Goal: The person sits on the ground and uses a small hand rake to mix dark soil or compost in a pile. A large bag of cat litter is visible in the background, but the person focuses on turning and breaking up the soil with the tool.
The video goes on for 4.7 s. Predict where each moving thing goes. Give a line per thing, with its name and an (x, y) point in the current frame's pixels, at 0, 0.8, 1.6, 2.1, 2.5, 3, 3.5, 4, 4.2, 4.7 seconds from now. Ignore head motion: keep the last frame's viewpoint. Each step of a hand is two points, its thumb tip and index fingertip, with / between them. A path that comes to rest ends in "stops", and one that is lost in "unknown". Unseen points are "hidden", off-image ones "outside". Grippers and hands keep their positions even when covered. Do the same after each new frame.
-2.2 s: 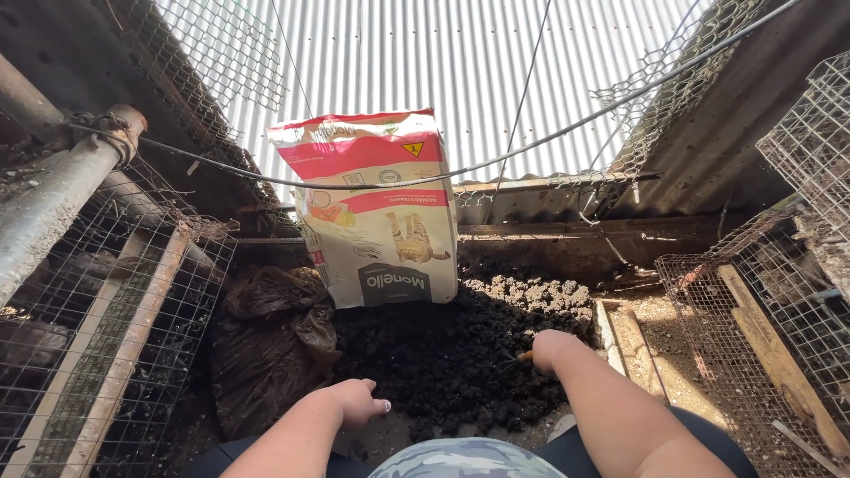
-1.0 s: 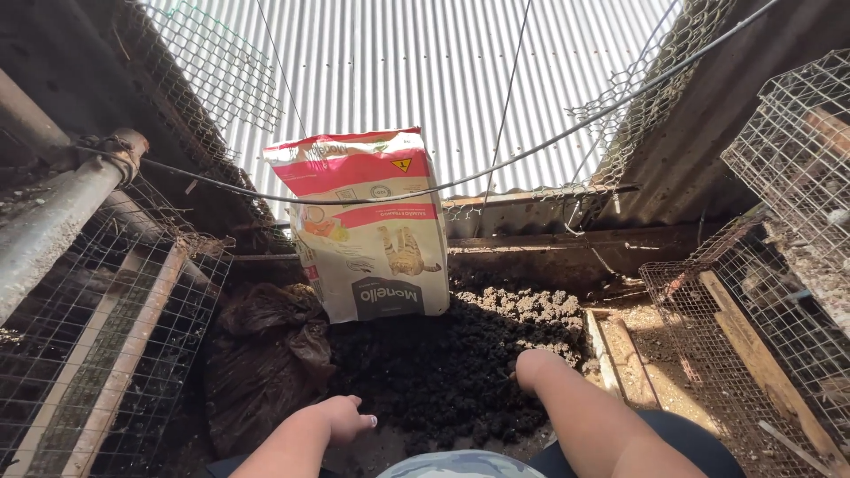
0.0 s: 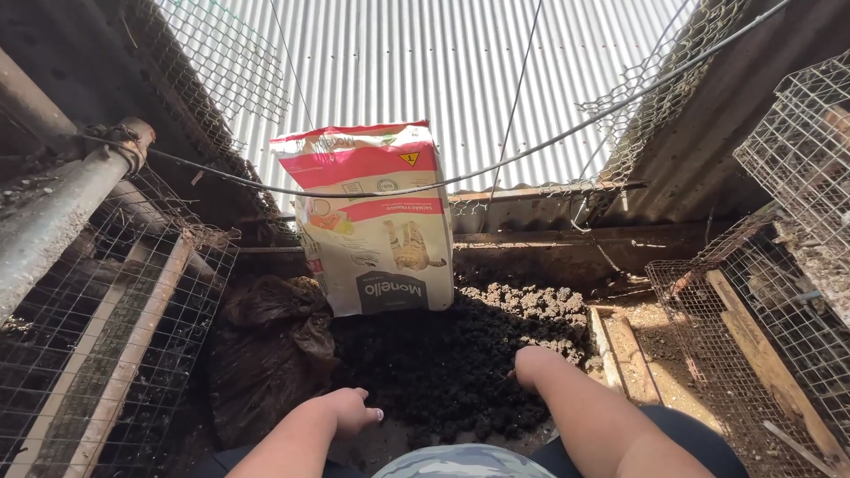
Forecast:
small hand rake with wooden handle: (511, 374) (506, 373) (516, 365) (501, 388) (475, 372) (513, 333) (459, 348) (547, 325) (513, 318) (537, 333)
right hand: (524, 379)/(521, 379) (507, 373)/(515, 367) (533, 367)/(523, 376) (509, 382)/(527, 380) (494, 372)/(505, 375) (532, 325)/(540, 337) (481, 358)/(484, 349) (563, 332)/(576, 334) (527, 327)/(531, 331) (558, 339)/(564, 340)

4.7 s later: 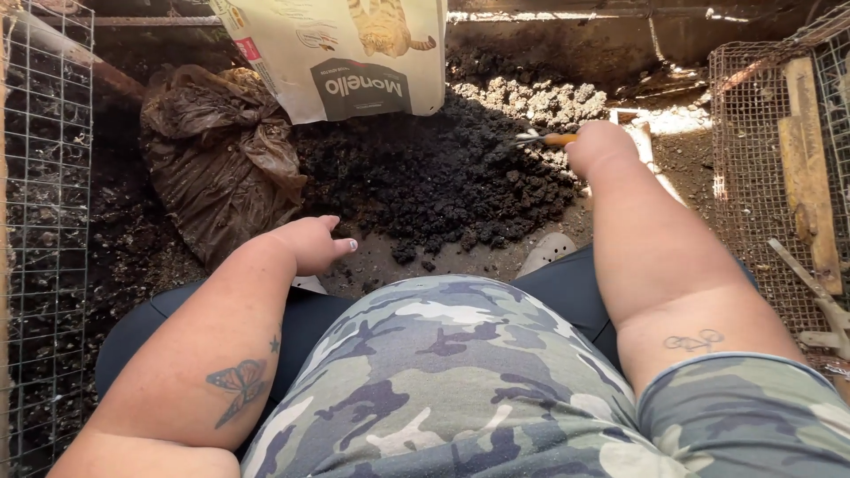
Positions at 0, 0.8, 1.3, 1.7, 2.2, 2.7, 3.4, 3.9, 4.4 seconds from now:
small hand rake with wooden handle: (547, 139) (558, 134) (543, 150) (538, 152) (541, 150) (543, 157) (486, 166) (490, 177) (492, 178)
left hand: (353, 241)/(331, 220) (360, 236)/(339, 215) (363, 239)/(342, 218) (362, 239)/(336, 220) (355, 239)/(332, 213) (353, 244)/(330, 217) (349, 230)/(329, 201) (358, 212)/(332, 178) (358, 217)/(330, 183)
right hand: (573, 147)/(579, 148) (581, 140)/(591, 144) (554, 166)/(567, 171) (548, 173)/(557, 174) (575, 173)/(538, 152) (574, 167)/(534, 157) (517, 176)/(509, 172) (529, 181)/(486, 179) (531, 189)/(497, 182)

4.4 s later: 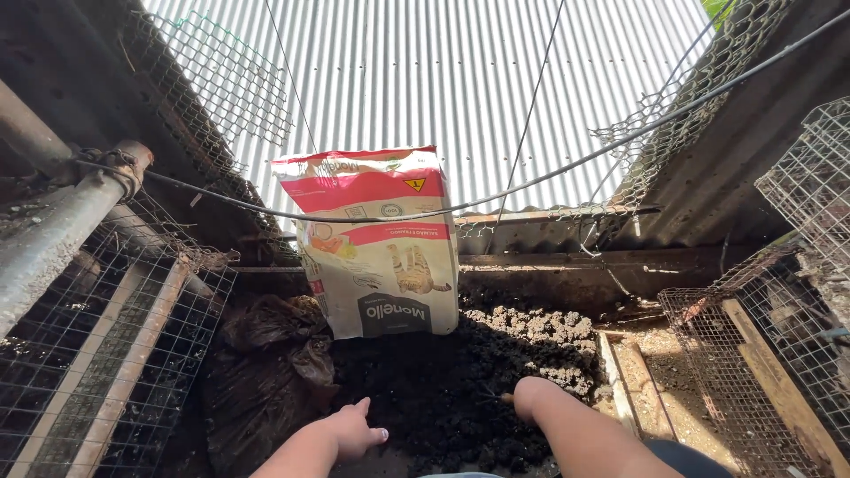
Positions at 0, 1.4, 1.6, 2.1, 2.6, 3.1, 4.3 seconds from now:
small hand rake with wooden handle: (502, 397) (500, 375) (488, 367) (483, 394) (500, 383) (515, 382) (508, 400)
left hand: (385, 431)/(363, 398) (380, 443)/(362, 422) (383, 438)/(366, 416) (386, 435)/(369, 417) (380, 439)/(362, 421) (376, 449)/(356, 427) (371, 459)/(354, 432)
right hand: (537, 408)/(507, 400) (515, 387)/(526, 387) (505, 382)/(513, 380) (502, 401)/(505, 391) (519, 394)/(526, 388) (529, 391)/(539, 390) (541, 405)/(504, 398)

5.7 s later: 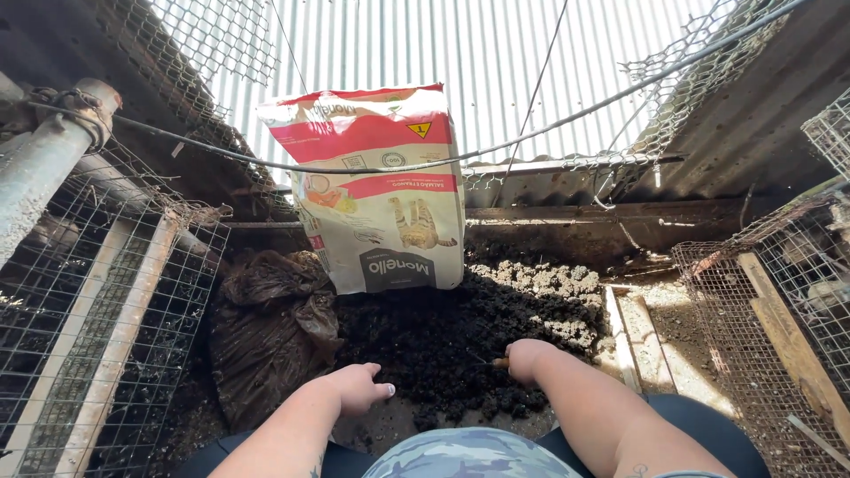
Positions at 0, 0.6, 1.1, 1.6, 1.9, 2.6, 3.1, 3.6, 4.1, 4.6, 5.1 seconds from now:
small hand rake with wooden handle: (494, 362) (502, 368) (512, 372) (515, 378) (516, 380) (506, 346) (496, 355) (503, 351) (501, 335) (544, 304) (509, 298)
left hand: (391, 386)/(374, 364) (385, 396)/(367, 373) (381, 403)/(361, 380) (373, 406)/(354, 385) (375, 407)/(355, 385) (379, 396)/(362, 374) (387, 388)/(369, 367) (388, 388)/(369, 367) (385, 396)/(367, 377) (392, 392)/(375, 374) (384, 396)/(366, 380)
right hand: (524, 369)/(511, 357) (527, 370)/(517, 362) (529, 374)/(519, 365) (527, 381)/(534, 375) (537, 381)/(537, 378) (526, 354)/(525, 355) (518, 360)/(503, 355) (541, 360)/(505, 352) (514, 346)/(525, 348) (556, 305)/(566, 321) (523, 311)/(527, 314)

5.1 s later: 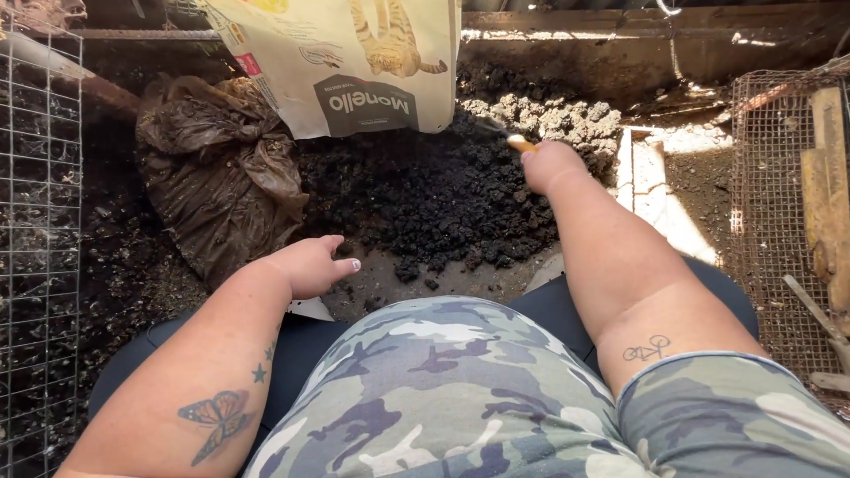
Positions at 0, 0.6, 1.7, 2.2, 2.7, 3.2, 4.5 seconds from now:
small hand rake with wooden handle: (513, 139) (586, 165) (497, 160) (418, 199) (427, 191) (423, 181) (438, 204)
right hand: (528, 157)/(532, 159) (592, 178)/(609, 188) (517, 175)/(518, 171) (449, 211)/(452, 196) (451, 207)/(456, 192) (433, 205)/(448, 193) (457, 207)/(472, 205)

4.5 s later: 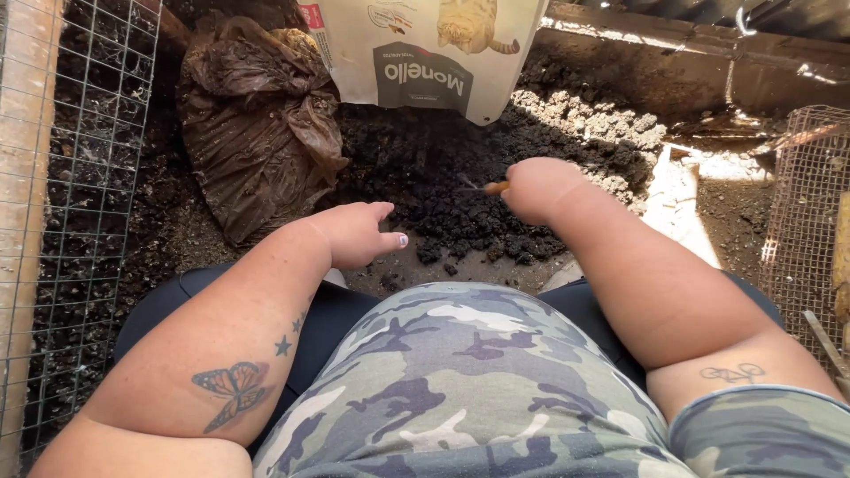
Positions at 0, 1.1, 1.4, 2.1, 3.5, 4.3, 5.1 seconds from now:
small hand rake with wooden handle: (486, 187) (493, 194) (582, 190) (669, 150) (493, 175) (492, 181) (500, 188)
left hand: (403, 232)/(387, 206) (403, 236)/(386, 210) (413, 235)/(396, 208) (422, 229)/(397, 205) (411, 235)/(391, 205) (406, 240)/(385, 210) (405, 240)/(383, 212)
right hand: (507, 193)/(519, 194) (510, 204)/(517, 199) (605, 206)/(617, 210) (674, 193)/(667, 205) (509, 229)/(516, 221) (511, 214)/(527, 217) (521, 221)/(535, 217)

